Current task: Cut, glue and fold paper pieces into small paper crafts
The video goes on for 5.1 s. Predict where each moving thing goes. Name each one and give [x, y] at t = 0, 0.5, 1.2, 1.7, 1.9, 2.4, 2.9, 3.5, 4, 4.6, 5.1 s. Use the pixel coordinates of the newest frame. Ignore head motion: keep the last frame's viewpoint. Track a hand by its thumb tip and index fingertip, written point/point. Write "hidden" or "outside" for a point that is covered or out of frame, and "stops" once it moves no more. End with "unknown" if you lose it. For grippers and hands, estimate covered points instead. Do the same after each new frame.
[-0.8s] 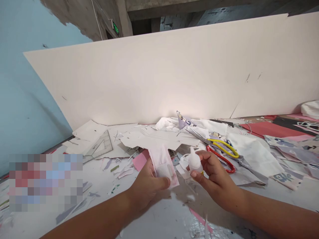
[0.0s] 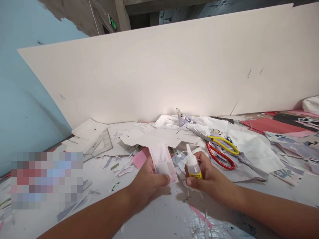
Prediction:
glue bottle with yellow label: [193, 167] [191, 184] [201, 180] [192, 162] [200, 167] [197, 171] [194, 167] [196, 171] [196, 170] [194, 154] [192, 162]
left hand: [171, 180]/[171, 159] [169, 178]/[168, 164] [168, 182]/[172, 162] [164, 182]/[170, 162] [164, 183]/[170, 162] [164, 182]/[170, 160] [167, 184]/[171, 160] [169, 185]/[173, 160] [177, 186]/[177, 164] [168, 186]/[173, 163] [170, 185]/[174, 164]
right hand: [185, 176]/[194, 166] [188, 195]/[190, 181] [198, 187]/[194, 190] [193, 166]/[192, 158] [202, 169]/[193, 163] [206, 176]/[192, 169] [196, 168]/[189, 163] [203, 174]/[197, 167] [200, 174]/[195, 166] [198, 149]/[196, 144] [195, 161]/[193, 151]

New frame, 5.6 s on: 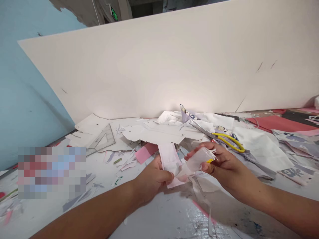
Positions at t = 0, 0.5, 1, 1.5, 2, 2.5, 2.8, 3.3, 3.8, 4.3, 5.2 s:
glue bottle with yellow label: [197, 161] [198, 161] [198, 160] [198, 162] [200, 167] [205, 170] [208, 171] [205, 174] [205, 176] [200, 183] [199, 167]
left hand: [175, 180]/[177, 159] [175, 181]/[178, 160] [176, 183]/[179, 162] [176, 180]/[183, 160] [173, 182]/[182, 160] [172, 181]/[180, 162] [176, 182]/[180, 164] [176, 185]/[181, 163] [181, 186]/[184, 167] [176, 183]/[179, 163] [175, 181]/[183, 160]
right hand: [198, 161]/[197, 154] [198, 159]/[198, 155] [197, 157]/[198, 153] [199, 164]/[200, 157] [199, 173]/[197, 160] [202, 177]/[201, 161] [205, 179]/[209, 159] [201, 182]/[200, 164] [201, 185]/[200, 165] [197, 192]/[188, 173] [195, 175]/[193, 164]

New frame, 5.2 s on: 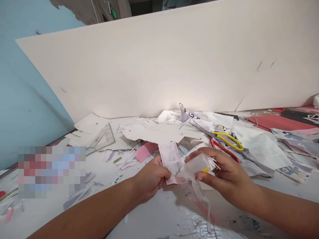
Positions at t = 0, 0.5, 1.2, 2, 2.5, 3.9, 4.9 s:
pale pink folded paper craft: [171, 163] [171, 162] [171, 163] [177, 166] [173, 169] [177, 183] [177, 183]
glue bottle with yellow label: [198, 165] [200, 160] [208, 170] [216, 155] [199, 163] [205, 173] [205, 173]
scissors with red and yellow handles: [214, 138] [214, 138] [214, 138] [214, 138] [214, 138] [225, 133] [235, 143]
notched white cardboard sheet: [159, 131] [159, 131] [159, 131] [159, 131] [159, 131] [160, 129] [146, 114]
left hand: [174, 179]/[182, 159] [175, 177]/[181, 156] [175, 176]/[179, 159] [174, 183]/[180, 161] [166, 181]/[176, 161] [154, 138]/[160, 145] [154, 135]/[154, 141]
right hand: [195, 173]/[193, 162] [198, 163]/[199, 154] [204, 177]/[206, 158] [223, 150]/[219, 144] [192, 163]/[190, 158] [216, 138]/[222, 131] [218, 148]/[223, 148]

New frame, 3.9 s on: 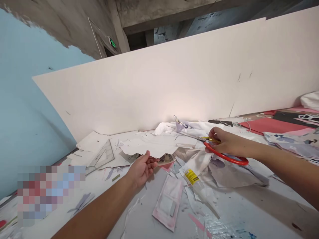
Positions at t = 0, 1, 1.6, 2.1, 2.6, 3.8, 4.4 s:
scissors with red and yellow handles: [209, 143] [207, 155] [216, 152] [215, 153] [208, 155] [204, 155] [201, 153]
notched white cardboard sheet: [152, 145] [138, 133] [142, 130] [145, 137] [145, 139] [143, 141] [143, 141]
left hand: [150, 152]/[155, 159] [149, 150]/[149, 156] [172, 142]/[174, 147] [179, 144]/[181, 147] [180, 147]/[181, 150] stops
right hand: [206, 148]/[211, 141] [203, 159]/[210, 158] [197, 145]/[206, 156] [199, 146]/[201, 157] [197, 149]/[200, 160] [194, 151]/[201, 163] [193, 152]/[197, 163]

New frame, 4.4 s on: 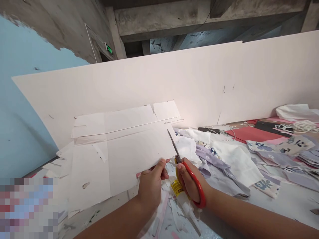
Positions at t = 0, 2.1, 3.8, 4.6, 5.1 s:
scissors with red and yellow handles: [182, 165] hidden [192, 160] [193, 161] [195, 153]
notched white cardboard sheet: [125, 151] [127, 126] [145, 130] [137, 123] [141, 131]
left hand: [164, 158]/[169, 161] [137, 146]/[135, 153] [140, 154]/[133, 160] [137, 146]/[132, 151] [149, 150]/[147, 160]

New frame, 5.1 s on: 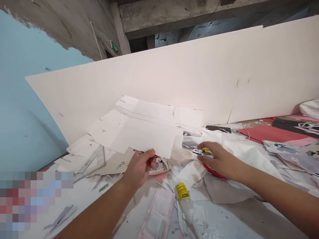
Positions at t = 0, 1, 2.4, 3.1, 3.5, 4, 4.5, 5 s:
pale pink folded paper craft: [159, 215] [159, 215] [159, 215] [159, 218] [158, 218] [158, 224] [162, 218] [174, 189]
glue bottle with yellow label: [185, 201] [185, 201] [185, 201] [200, 184] [203, 201] [201, 200] [200, 191] [204, 206]
notched white cardboard sheet: [147, 129] [159, 143] [153, 144] [152, 155] stops
small white cardboard piece: hidden [196, 164] [190, 169] [194, 164] [188, 177] [187, 175] [192, 166] [194, 159]
left hand: [156, 150]/[153, 159] [168, 165]/[172, 188] [161, 153]/[163, 169] [160, 198]/[166, 189] [155, 191]/[160, 192] [152, 195]/[154, 195] [159, 186]/[163, 186] [159, 167]/[161, 165]
right hand: [198, 153]/[198, 152] [190, 161]/[202, 176] [185, 170]/[192, 185] [193, 159]/[188, 169] [186, 170]/[186, 182] [185, 171]/[186, 180] [189, 162]/[188, 169] [193, 156]/[190, 162]

